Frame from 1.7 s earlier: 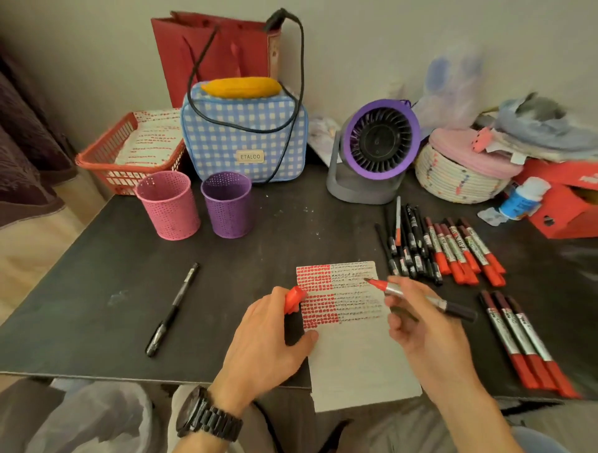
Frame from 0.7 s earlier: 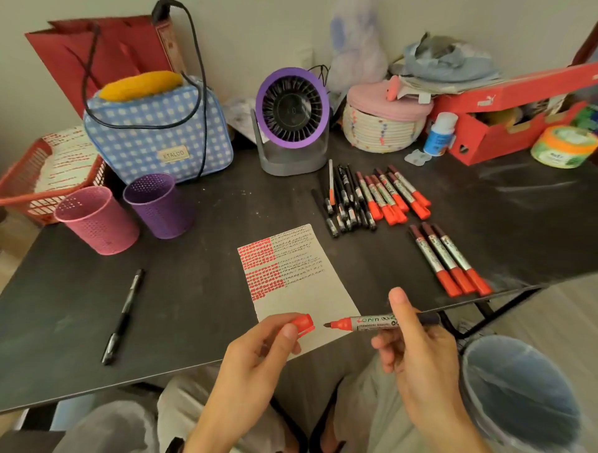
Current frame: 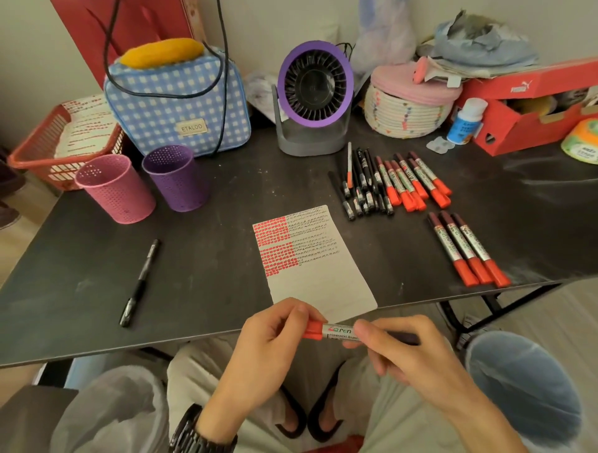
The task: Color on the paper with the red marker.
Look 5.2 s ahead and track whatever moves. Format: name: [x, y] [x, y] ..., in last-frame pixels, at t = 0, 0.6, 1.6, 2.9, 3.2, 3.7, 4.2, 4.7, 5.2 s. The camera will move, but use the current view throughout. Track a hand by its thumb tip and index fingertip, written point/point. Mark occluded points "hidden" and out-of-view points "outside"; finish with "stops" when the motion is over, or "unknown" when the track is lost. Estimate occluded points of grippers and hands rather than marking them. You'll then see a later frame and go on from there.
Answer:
red marker: [355, 333] [329, 358] [307, 358] [516, 199] [516, 225] [496, 242] [487, 243] [483, 242] [477, 241]
red marker cap: [312, 330] [314, 348] hidden [465, 244] [516, 256] [506, 270] [504, 273] [502, 271] [500, 269]
left hand: [303, 303]/[325, 328] [312, 311]/[308, 345] [280, 246]/[270, 293] [317, 258]/[319, 237] [263, 266]/[254, 240] [263, 272]/[262, 246] [264, 269]/[265, 242] [267, 265]/[264, 240] [266, 264]/[262, 238]
right hand: [361, 322]/[344, 342] [351, 340]/[338, 382] [322, 333]/[313, 384] [485, 209]/[493, 199] [485, 224]/[489, 219] [476, 236]/[479, 232] [477, 220]/[480, 216] [391, 184]/[398, 192] [394, 178]/[401, 193]

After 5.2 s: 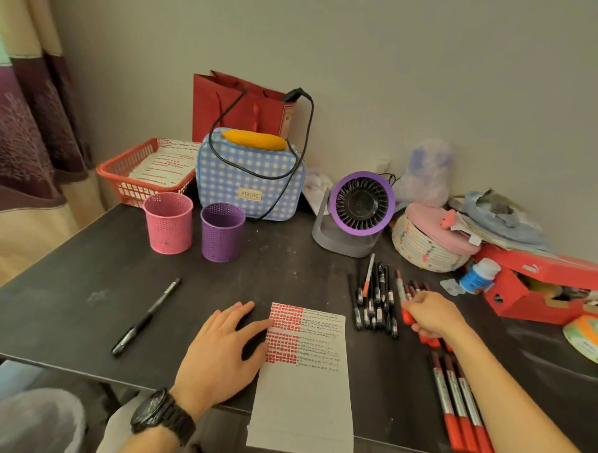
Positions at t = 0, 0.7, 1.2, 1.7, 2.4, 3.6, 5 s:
red marker: [403, 297] [375, 390] [348, 416] [409, 397] [364, 375] [328, 363] [351, 355]
red marker cap: [407, 316] [329, 377] [302, 394] [273, 412] [263, 352] stops
left hand: [269, 342]/[274, 314] [269, 335]/[275, 328] [315, 395]/[291, 428] [273, 372]/[267, 430] [296, 410]/[276, 351] [291, 389]/[271, 344] [290, 388]/[273, 345]
right hand: [407, 302]/[409, 319] [347, 398]/[345, 377] [378, 378]/[371, 412] [442, 338]/[452, 395] [349, 354]/[345, 367] [303, 351]/[304, 370] [330, 330]/[332, 354]

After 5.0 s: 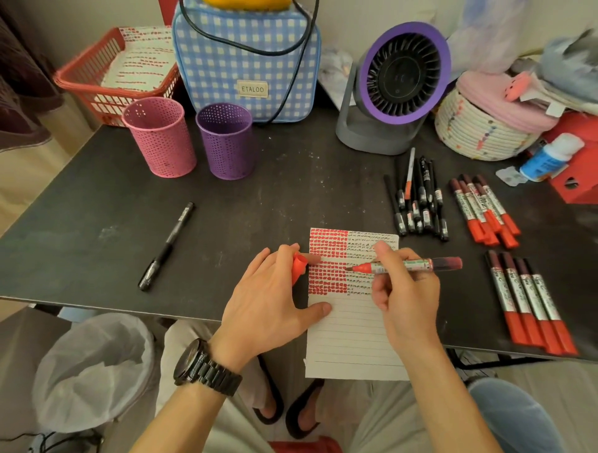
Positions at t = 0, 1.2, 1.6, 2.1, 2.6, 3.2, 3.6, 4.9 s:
red marker: [404, 266] [447, 345] [421, 350] [391, 364] [371, 398] [400, 391] [497, 329] [579, 311]
red marker cap: [298, 268] [344, 319] [347, 328] [345, 318] [335, 354] [340, 340] [408, 325] [577, 338]
left hand: [336, 304]/[310, 263] [352, 323]/[356, 295] [360, 331]/[366, 308] [355, 343]/[357, 275] [300, 235]/[292, 286] [316, 249]/[325, 289] [368, 314]/[380, 309] [322, 259]/[313, 220]
right hand: [378, 241]/[383, 267] [424, 331]/[405, 323] [406, 333]/[384, 323] [383, 348]/[356, 330] [348, 361]/[324, 342] [341, 349]/[339, 336] [464, 325]/[430, 304] [561, 307]/[555, 297]

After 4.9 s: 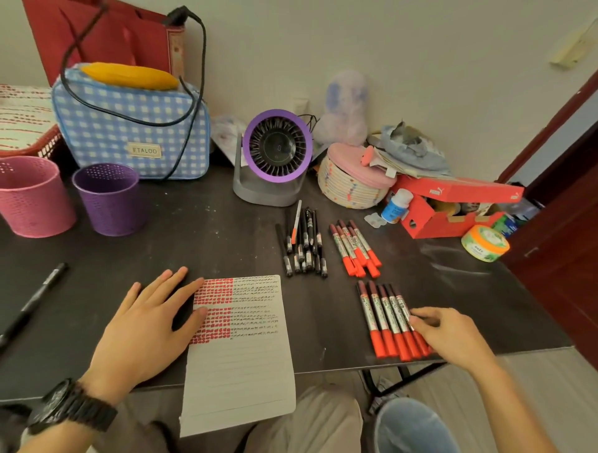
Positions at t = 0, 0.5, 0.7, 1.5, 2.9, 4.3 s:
red marker: [342, 249] [342, 249] [342, 249] [342, 249] [289, 357] [314, 312]
red marker cap: [349, 266] [349, 266] [349, 266] [349, 266] hidden [168, 304]
left hand: [205, 307]/[202, 270] [204, 308]/[202, 272] [206, 307]/[202, 271] [206, 304]/[203, 270] [244, 345]/[239, 371] [180, 307]/[166, 319]
right hand: [409, 320]/[407, 312] [416, 316]/[414, 318] [413, 315]/[413, 316] [377, 268]/[380, 264] [247, 375]/[247, 357] [341, 283]/[299, 300]

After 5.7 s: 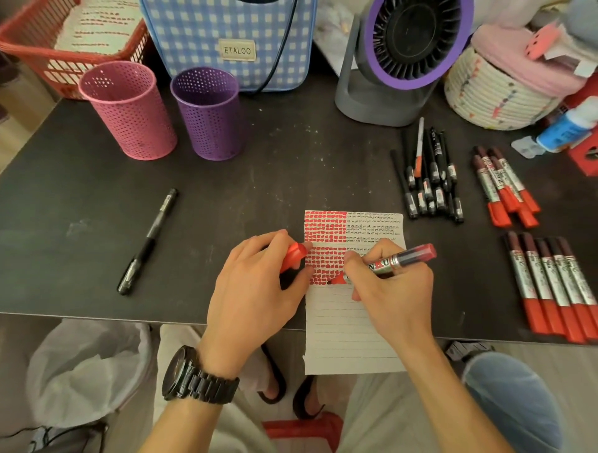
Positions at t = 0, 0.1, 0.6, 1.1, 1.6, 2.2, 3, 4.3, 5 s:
red marker: [383, 264] [384, 264] [385, 264] [385, 264] [388, 265] [510, 235] outside [409, 313] [476, 330]
red marker cap: [293, 256] [293, 255] [293, 256] [292, 256] [292, 255] [276, 227] [510, 280] [376, 268] [460, 298]
left hand: [317, 272]/[295, 262] [315, 271]/[295, 263] [313, 273]/[295, 263] [313, 273]/[293, 268] [313, 272]/[292, 267] [280, 211]/[290, 250] [542, 296]/[515, 266] [411, 290]/[401, 287] [466, 192]/[447, 239]
right hand: [349, 253]/[356, 275] [349, 253]/[357, 274] [351, 254]/[358, 275] [351, 253]/[358, 275] [354, 252]/[361, 276] [547, 224]/[481, 221] outside [449, 339]/[389, 315] [503, 362]/[443, 334]

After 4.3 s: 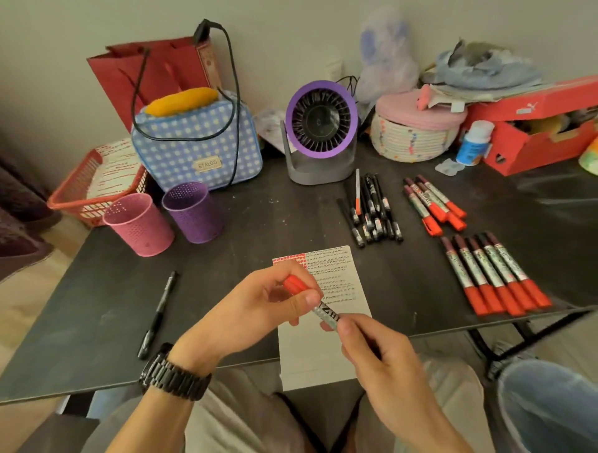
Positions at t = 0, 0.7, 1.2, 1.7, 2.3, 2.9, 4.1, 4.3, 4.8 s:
red marker: [327, 313] [379, 315] [462, 288] [537, 250] [535, 264] [542, 269] hidden hidden hidden
red marker cap: [297, 287] [367, 295] [447, 270] [507, 273] [554, 289] hidden hidden hidden hidden
red marker: [422, 210] [422, 210] [422, 210] [422, 210] [422, 210] [422, 210] [395, 228] [364, 271] [354, 312]
left hand: [322, 296]/[321, 297] [349, 221]/[341, 255] [450, 208]/[441, 229] [486, 271]/[492, 250] [302, 282]/[300, 259] [302, 282]/[300, 259] [297, 275]/[294, 250] [291, 271]/[294, 253] [305, 298]/[315, 333]
right hand: [348, 322]/[320, 320] [394, 331]/[362, 324] [467, 293]/[449, 294] [540, 232]/[532, 222] [514, 249]/[516, 246] [520, 252]/[521, 252] [377, 244]/[376, 242] [346, 290]/[346, 276] [345, 298]/[335, 300]

